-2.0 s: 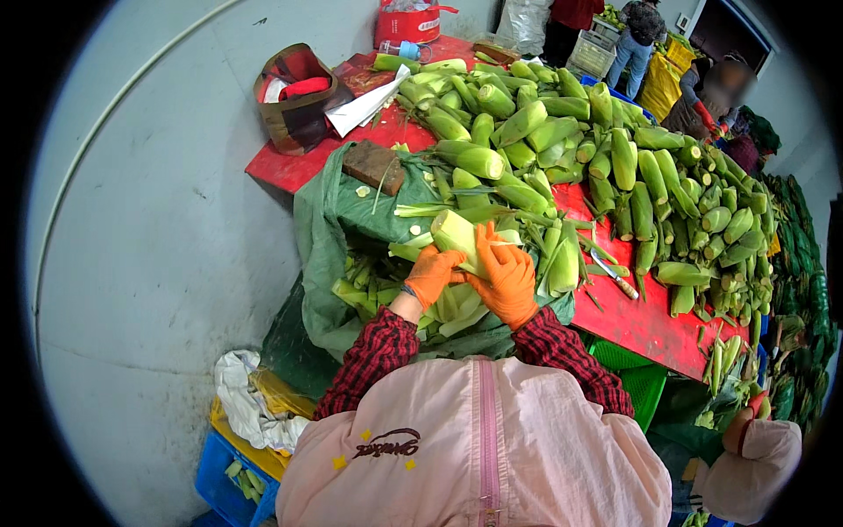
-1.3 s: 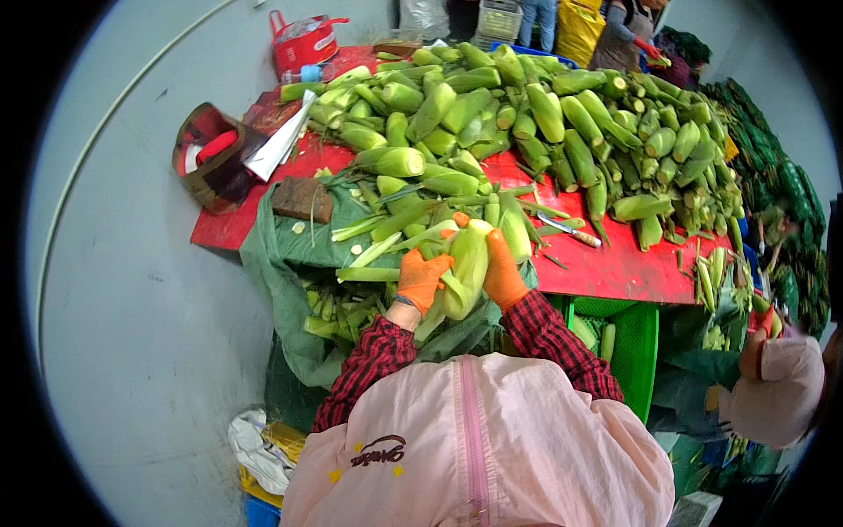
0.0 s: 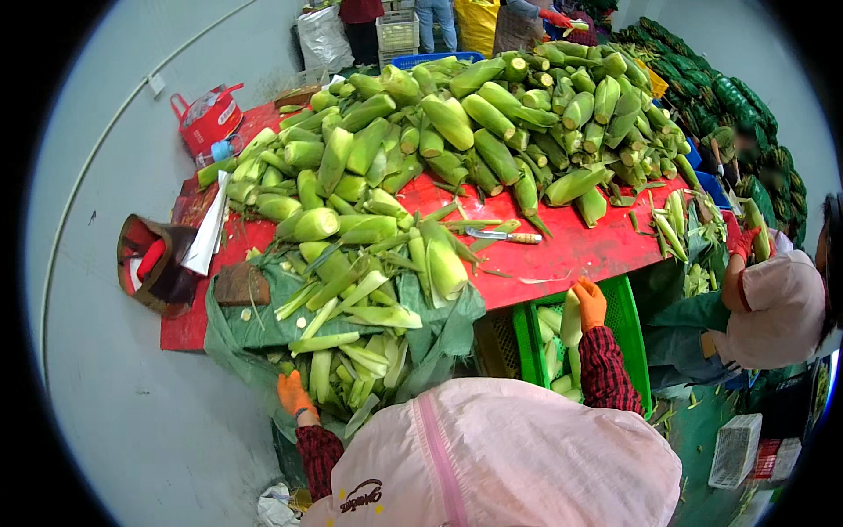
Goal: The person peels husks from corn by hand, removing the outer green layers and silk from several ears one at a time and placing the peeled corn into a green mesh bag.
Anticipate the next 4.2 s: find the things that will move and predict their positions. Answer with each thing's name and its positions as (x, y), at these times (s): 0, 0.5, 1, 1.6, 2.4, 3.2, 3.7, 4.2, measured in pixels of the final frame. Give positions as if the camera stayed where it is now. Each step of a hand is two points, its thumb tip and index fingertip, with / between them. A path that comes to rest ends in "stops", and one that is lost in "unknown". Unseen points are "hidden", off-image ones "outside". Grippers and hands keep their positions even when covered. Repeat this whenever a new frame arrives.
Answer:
ear of corn: (526, 190) (524, 186) (519, 204) (353, 334) (331, 382) (305, 387) (319, 375) (324, 367)
left hand: (294, 374)/(281, 375) (318, 364)/(310, 358) (406, 270)/(386, 239) (393, 335)/(348, 287) (281, 344)/(304, 311) (274, 368)/(286, 327) (281, 358)/(312, 327) (271, 364)/(302, 332)
right hand: (576, 280)/(580, 271) (516, 205)/(537, 201) (516, 209)/(527, 164) (380, 313)/(390, 323) (326, 351)/(328, 361) (316, 365)/(328, 356) (344, 343)/(348, 351) (349, 348)/(349, 309)

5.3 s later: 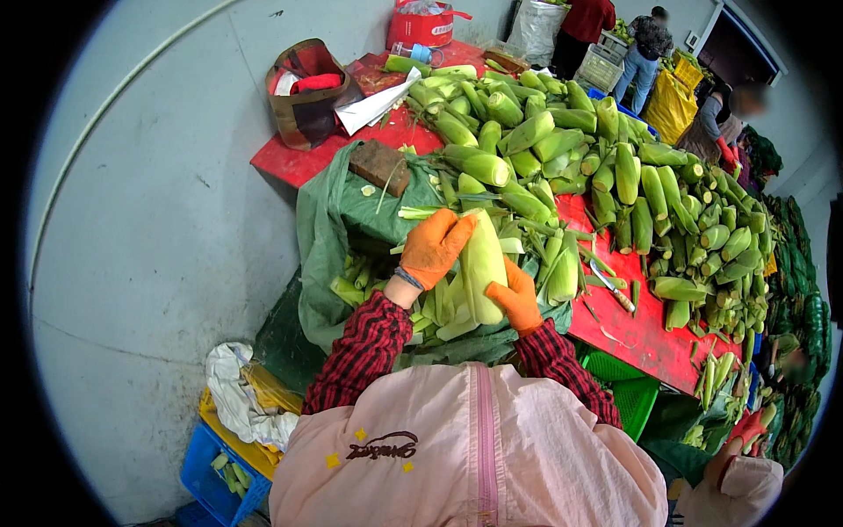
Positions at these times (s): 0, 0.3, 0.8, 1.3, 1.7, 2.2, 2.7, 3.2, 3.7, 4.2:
ear of corn: (483, 266) (489, 267) (514, 263) (468, 253) (461, 266) (464, 264) (454, 277) (437, 275) (443, 271) (462, 256)
left hand: (470, 227)/(459, 229) (471, 227)/(465, 233) (398, 220)/(404, 232) (481, 246)/(471, 225) (473, 262)/(463, 231) (488, 288)/(461, 230) (418, 252)/(458, 232) (414, 243)/(446, 227) (429, 247)/(446, 242) (449, 234)/(453, 223)
right hand: (488, 285)/(484, 254) (498, 286)/(481, 259) (533, 257)/(507, 236) (484, 252)/(488, 228) (488, 253)/(484, 257) (489, 262)/(491, 279) (532, 249)/(514, 261) (453, 264)/(462, 264) (481, 256)/(476, 266) (453, 267)/(459, 239)

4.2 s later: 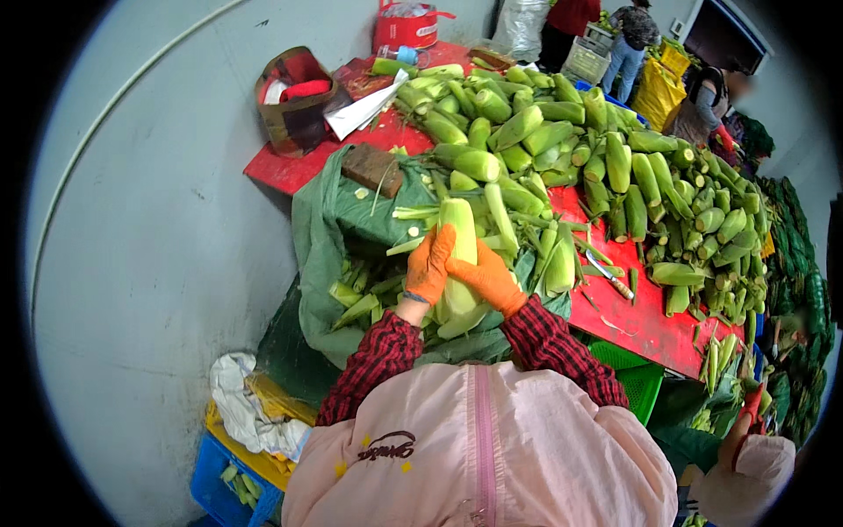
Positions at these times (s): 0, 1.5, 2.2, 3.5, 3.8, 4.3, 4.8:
ear of corn: (458, 253) (628, 358) hidden hidden hidden hidden hidden
ear of corn: (636, 212) (636, 212) (637, 215) (484, 272) (476, 277) (430, 267) (447, 279)
left hand: (444, 231)/(448, 220) (421, 265)/(417, 269) (419, 290)/(413, 285) (485, 258)/(482, 222) (461, 243)/(471, 223) (411, 233)/(427, 213) (449, 251)/(451, 227)
right hand: (450, 264)/(455, 236) (638, 354)/(635, 350) (626, 231)/(626, 239) (519, 253)/(507, 259) (509, 251)/(498, 257) (452, 253)/(452, 247) (467, 260)/(465, 261)

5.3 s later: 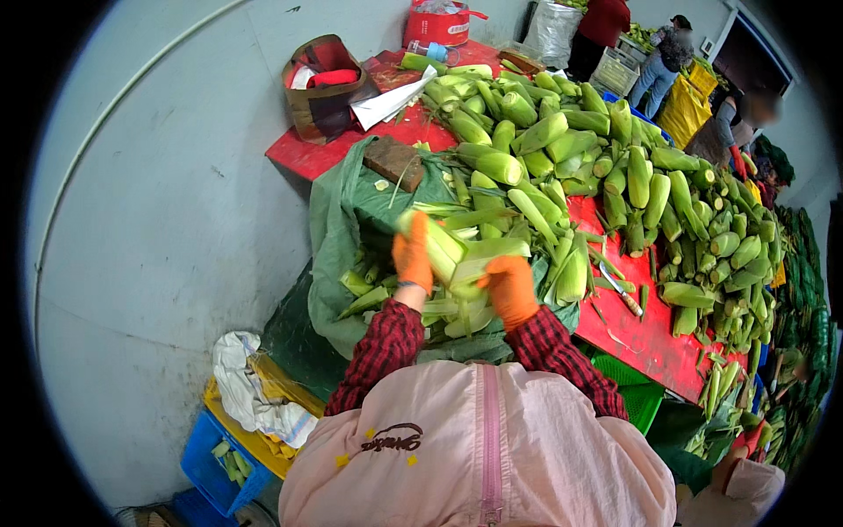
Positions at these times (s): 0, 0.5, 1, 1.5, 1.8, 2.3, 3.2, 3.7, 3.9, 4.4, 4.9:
ear of corn: (435, 248) (434, 257) (449, 256) (378, 246) (455, 226) (628, 387) hidden hidden hidden hidden hidden
ear of corn: (634, 231) (634, 231) (634, 231) (634, 231) (634, 231) (634, 231) (634, 242) (546, 245) (515, 254) (480, 256) (419, 239)
left hand: (413, 220)/(413, 216) (429, 224)/(427, 202) (450, 233)/(438, 211) (344, 219)/(371, 203) (465, 239)/(446, 195) (528, 263)/(532, 247) (488, 269)/(486, 249) (567, 274)/(564, 215) (535, 276)/(524, 219) (501, 272)/(486, 221) (385, 206)/(410, 203)
right hand: (503, 260)/(497, 265) (440, 252)/(446, 237) (472, 249)/(474, 249) (526, 244)/(526, 243) (470, 249)/(482, 218) (624, 379)/(635, 377) (643, 237)/(657, 237) (567, 254)/(572, 237) (542, 257)/(537, 266) (512, 260)/(508, 268) (514, 275)/(518, 289)

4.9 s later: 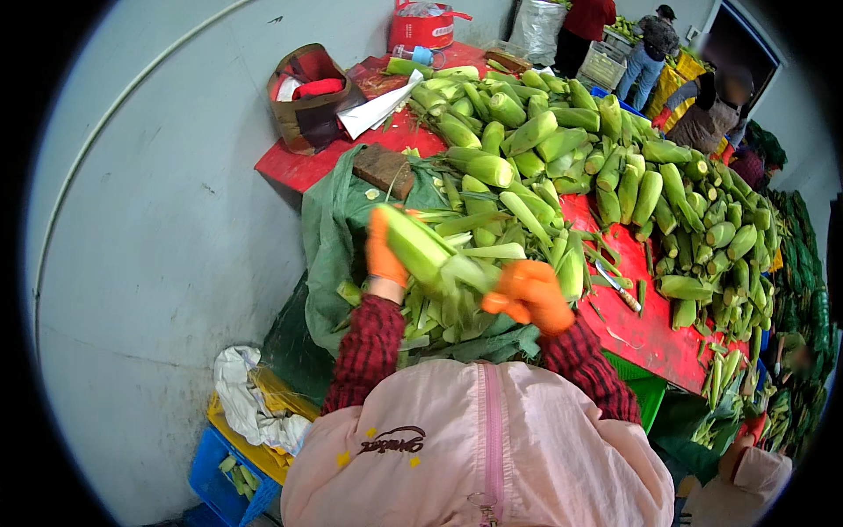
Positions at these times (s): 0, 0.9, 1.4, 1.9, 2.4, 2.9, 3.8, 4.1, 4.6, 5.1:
ear of corn: (414, 246) (434, 274) (434, 255) (385, 241) (427, 255) (435, 249) (498, 248) (620, 362) hidden hidden
ear of corn: (685, 287) (685, 287) (685, 287) (685, 287) (685, 287) (685, 287) (685, 287) (685, 287) (679, 292) (663, 262)
left hand: (378, 215)/(403, 211) (431, 242)/(431, 225) (439, 236)/(440, 225) (362, 216)/(365, 212) (438, 245)/(430, 220) (442, 237)/(419, 210) (511, 268)/(499, 209) (560, 288)/(561, 246) (498, 270)/(496, 247) (549, 268)/(548, 235)
right hand: (511, 281)/(515, 295) (462, 258)/(462, 263) (461, 271)/(454, 274) (500, 247)/(501, 237) (441, 257)/(435, 241) (460, 259)/(459, 254) (488, 263)/(503, 224) (617, 357)/(632, 345) (677, 294)/(667, 305) (646, 274)/(658, 264)

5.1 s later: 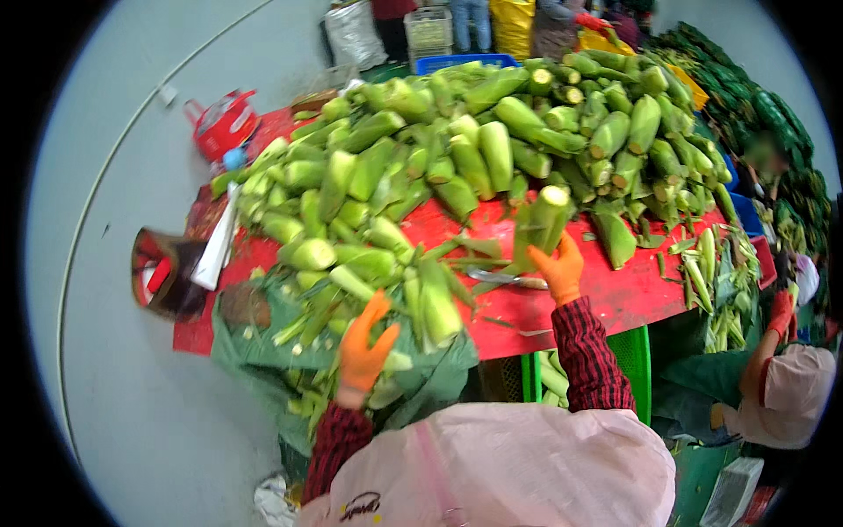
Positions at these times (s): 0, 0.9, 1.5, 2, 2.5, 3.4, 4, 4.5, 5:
ear of corn: (543, 228) (276, 414) (260, 423) (254, 423) (282, 429) (264, 429) (255, 407) (264, 429) (266, 415)
left hand: (396, 333)/(378, 299) (325, 390)/(291, 355) (280, 399)/(260, 365) (294, 403)/(266, 369) (271, 381)/(282, 357) (258, 392)/(258, 360) (231, 390)/(252, 371) (257, 399)/(262, 365) (274, 383)/(281, 366)
right hand: (533, 250)/(546, 226) (325, 368)/(330, 373) (298, 363)/(303, 368) (289, 380)/(299, 389) (291, 390)/(295, 402) (291, 383)/(295, 383) (344, 319)/(343, 324) (290, 399)/(290, 386) (302, 380)/(303, 379)

